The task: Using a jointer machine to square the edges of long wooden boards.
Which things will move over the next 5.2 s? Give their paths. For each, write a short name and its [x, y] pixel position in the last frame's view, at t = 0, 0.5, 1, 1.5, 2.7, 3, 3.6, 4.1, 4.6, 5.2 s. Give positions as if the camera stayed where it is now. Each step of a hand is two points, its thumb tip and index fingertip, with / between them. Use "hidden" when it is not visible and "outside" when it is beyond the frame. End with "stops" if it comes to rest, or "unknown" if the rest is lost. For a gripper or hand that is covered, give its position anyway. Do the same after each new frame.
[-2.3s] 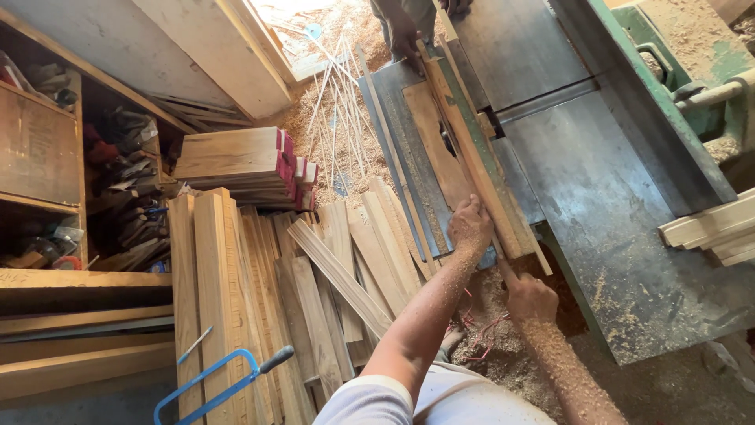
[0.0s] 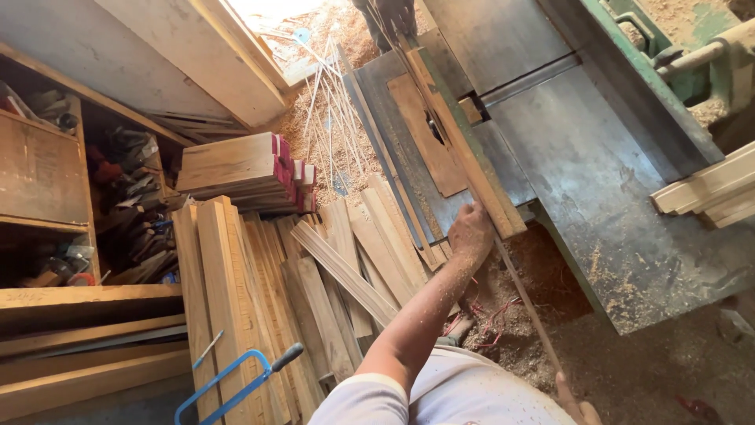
thin wooden strip: [505, 260] [496, 235] [491, 219] [482, 206] [455, 172] [464, 194] [444, 164] [433, 149] [431, 146] [413, 120]
left hand: [483, 215]/[478, 212] [480, 189]/[476, 189] [482, 187]/[476, 184] [482, 188]/[478, 184] [468, 189]/[467, 192] [464, 193]/[459, 183] [459, 193]/[454, 183] stops
right hand: [617, 398]/[613, 373] [564, 378]/[559, 348] [553, 357]/[548, 327] [538, 327]/[534, 297] [498, 264]/[491, 233] [509, 297]/[504, 268] [505, 279]/[490, 247] [499, 262]/[483, 233] [492, 251]/[478, 225] [446, 279]/[447, 276]

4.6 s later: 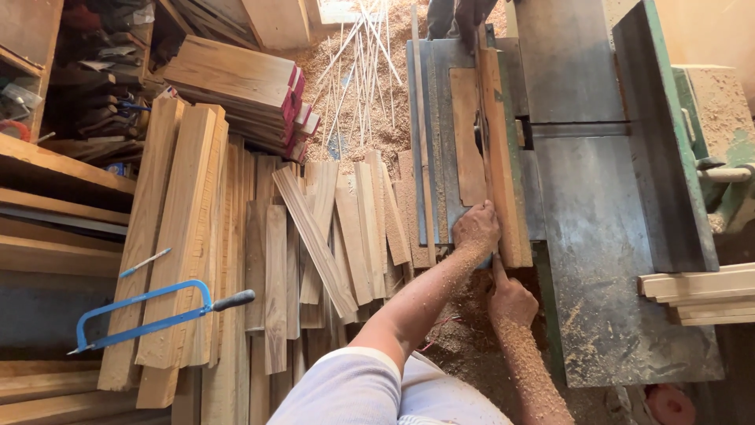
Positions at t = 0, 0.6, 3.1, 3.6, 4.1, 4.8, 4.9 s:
thin wooden strip: [486, 159] [483, 126] hidden hidden hidden hidden hidden
long narrow wooden board: hidden hidden [512, 316] [507, 309] [495, 272] [497, 252] [496, 249]
left hand: [493, 218]/[486, 203] [493, 213]/[489, 204] [504, 290]/[495, 268] [503, 263]/[490, 242] [499, 240]/[485, 221] [496, 219]/[484, 203] [497, 217]/[484, 202]
right hand: [499, 282]/[497, 253] [445, 291]/[445, 288] unknown

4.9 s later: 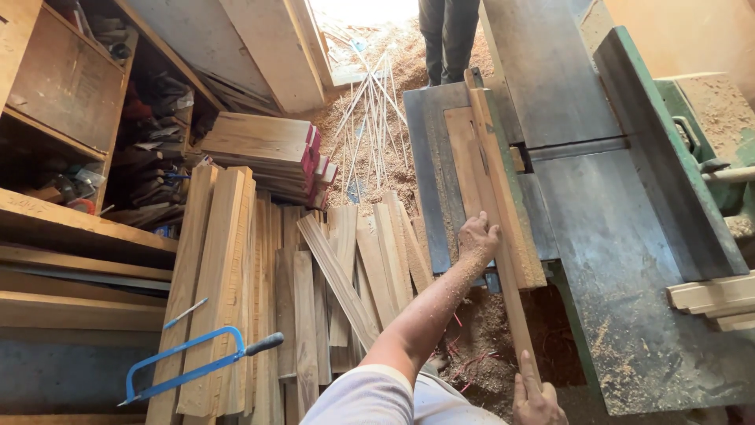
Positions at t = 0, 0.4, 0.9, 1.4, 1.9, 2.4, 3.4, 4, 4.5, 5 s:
long narrow wooden board: [503, 260] [503, 247] [500, 241] [495, 221] [494, 217] [495, 219] [488, 195] [483, 184] [484, 168] [481, 135]
left hand: [496, 227]/[483, 215] [496, 226]/[485, 211] [496, 225]/[483, 212] [494, 226]/[482, 215] [491, 230]/[481, 215] [493, 219]/[484, 212] [491, 251]/[491, 248] [492, 241]/[489, 234] [488, 225]/[486, 221] [479, 186]/[478, 191]
right hand: [518, 380]/[526, 354] [513, 360]/[523, 331] [507, 338]/[518, 312] [501, 313]/[509, 287] [500, 329]/[513, 301] [512, 343]/[513, 317] [549, 294]/[555, 281] [536, 278]/[543, 269] stops

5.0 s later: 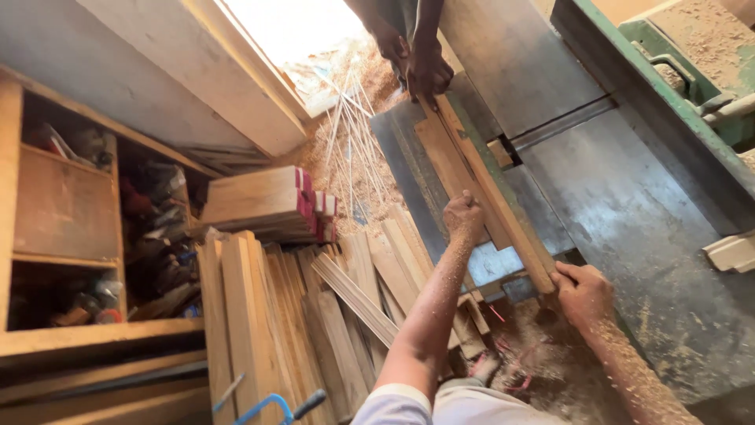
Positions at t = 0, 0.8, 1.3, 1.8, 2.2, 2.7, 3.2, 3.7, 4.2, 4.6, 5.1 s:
long narrow wooden board: [458, 148] [440, 109] [407, 53] [425, 180] [472, 244] [562, 360] [552, 309] [543, 290] [527, 268] [512, 248] [496, 229]
left hand: [473, 196]/[474, 200] [453, 151]/[451, 148] [414, 173]/[409, 167] [455, 253]/[446, 263] [523, 343]/[520, 355] [540, 321]/[525, 302] [529, 283]/[527, 277] [522, 256]/[511, 244] [512, 243]/[502, 239] stops
right hand: [558, 273]/[562, 262] [562, 273]/[565, 263] [569, 266]/[572, 256] [556, 309]/[562, 306] [530, 356]/[517, 349] outside outside outside/[590, 408] [581, 400]/[581, 362] [566, 378]/[566, 338] [545, 337]/[545, 303]

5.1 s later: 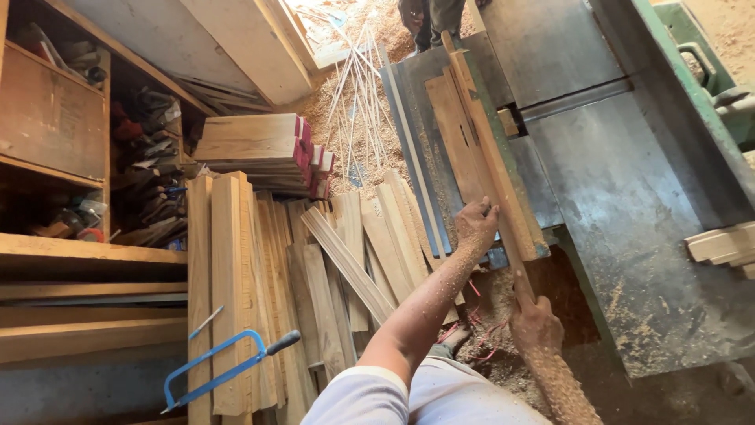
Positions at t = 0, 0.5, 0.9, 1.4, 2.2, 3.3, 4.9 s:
long narrow wooden board: [488, 189] [486, 190] [482, 178] [476, 165] [464, 135] [451, 91] hidden
thin pale wooden strip: [414, 159] [414, 159] [414, 159] [414, 159] [414, 159] [414, 159] [515, 258]
left hand: [497, 207]/[488, 198] [493, 202]/[487, 200] [489, 199]/[486, 200] [486, 198]/[482, 196] [495, 219]/[492, 217] [470, 178]/[472, 170] [512, 239]/[508, 228]
right hand: [514, 299]/[521, 268] [513, 312]/[516, 279] [530, 313]/[520, 289] [524, 283]/[514, 266] [516, 247]/[508, 234] [593, 378]/[593, 370] unknown

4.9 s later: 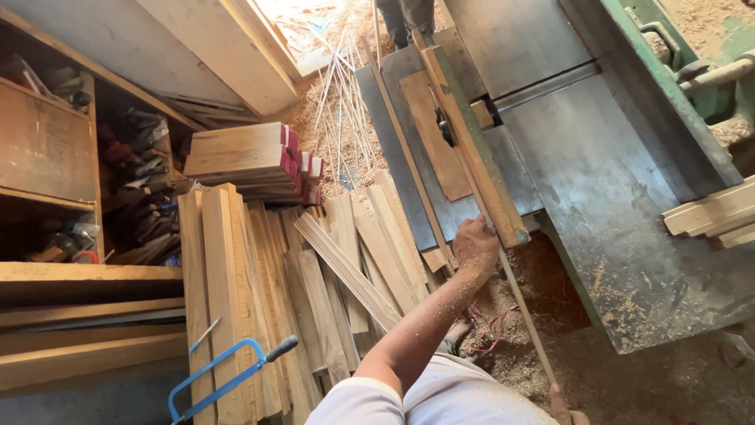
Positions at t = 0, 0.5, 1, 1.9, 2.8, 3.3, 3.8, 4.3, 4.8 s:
thin pale wooden strip: [497, 248] [490, 238] [483, 218] [461, 178] [457, 173] [455, 171] [452, 163] [446, 145] [434, 122]
left hand: [489, 228]/[485, 218] [481, 216]/[480, 212] [475, 199]/[474, 197] [474, 197]/[475, 199] [472, 195]/[471, 194] stops

